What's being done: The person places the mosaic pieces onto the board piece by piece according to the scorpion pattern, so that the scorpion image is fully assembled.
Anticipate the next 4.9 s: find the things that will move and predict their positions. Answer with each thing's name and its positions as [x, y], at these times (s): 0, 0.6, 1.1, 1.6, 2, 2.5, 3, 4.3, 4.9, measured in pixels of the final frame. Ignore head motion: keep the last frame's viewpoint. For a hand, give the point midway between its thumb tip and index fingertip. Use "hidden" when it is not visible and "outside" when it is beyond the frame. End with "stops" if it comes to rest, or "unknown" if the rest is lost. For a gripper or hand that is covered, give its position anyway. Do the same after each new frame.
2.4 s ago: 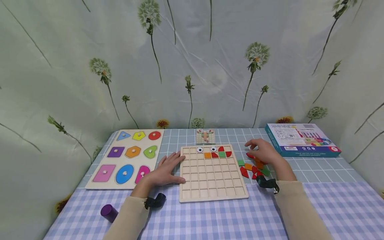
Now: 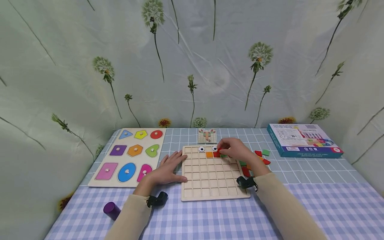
red quarter-circle mosaic piece: [219, 152] [206, 153] [202, 155] stops
right hand: [217, 151] [203, 153] [200, 154] [200, 155] [201, 155] [207, 155] [225, 150] [254, 159] [252, 158]

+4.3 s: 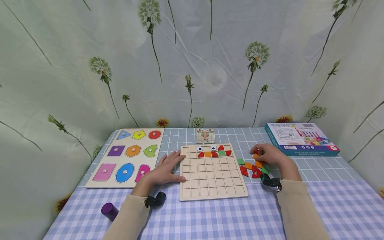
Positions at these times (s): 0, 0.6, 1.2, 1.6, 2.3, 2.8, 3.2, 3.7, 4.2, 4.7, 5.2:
orange square mosaic piece: [256, 156] [254, 155] [252, 152] [242, 152] [219, 153] [213, 158] [210, 159] stops
right hand: [251, 158] [250, 157] [248, 156] [240, 152] [219, 154] [211, 159] [209, 161] [209, 160] [223, 153] [236, 163] [242, 171]

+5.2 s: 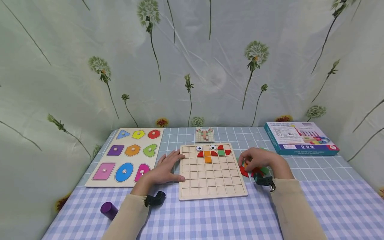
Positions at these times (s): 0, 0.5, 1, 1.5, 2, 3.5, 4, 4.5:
red quarter-circle mosaic piece: [243, 171] [243, 168] [239, 160] [229, 152] [217, 144] [192, 149] stops
right hand: [241, 170] [242, 168] [237, 159] [228, 152] [214, 147] [189, 146] stops

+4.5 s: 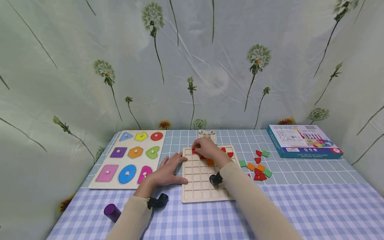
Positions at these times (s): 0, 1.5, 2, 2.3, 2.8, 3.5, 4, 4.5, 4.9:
red quarter-circle mosaic piece: [257, 171] [257, 171] [257, 171] [257, 171] [258, 169] [253, 162] [249, 156] [241, 156] [235, 158]
right hand: [192, 150] [228, 158] [244, 165] [252, 169] [256, 174] [249, 165] [245, 159] [238, 158] [232, 160]

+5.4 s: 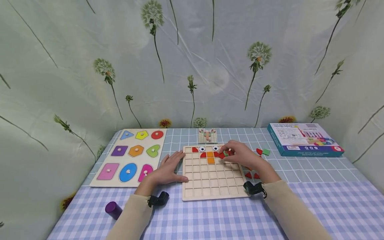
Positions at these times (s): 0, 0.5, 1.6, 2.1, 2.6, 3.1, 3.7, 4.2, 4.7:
red quarter-circle mosaic piece: [221, 155] [206, 153] [189, 155] stops
right hand: [219, 158] [204, 156] [187, 156] [188, 156] [192, 155] [207, 158] [222, 155] [231, 156] [238, 159]

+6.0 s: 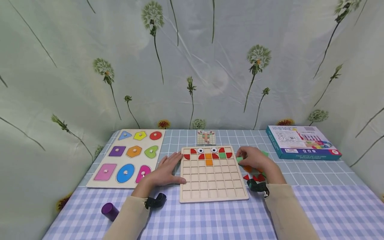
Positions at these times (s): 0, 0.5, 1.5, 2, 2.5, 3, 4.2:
green square mosaic piece: [239, 159] [239, 158] [235, 156] [228, 154] [223, 155] [214, 156] [196, 156]
right hand: [237, 162] [236, 161] [233, 154] [228, 154] [222, 156] [213, 157] [194, 157]

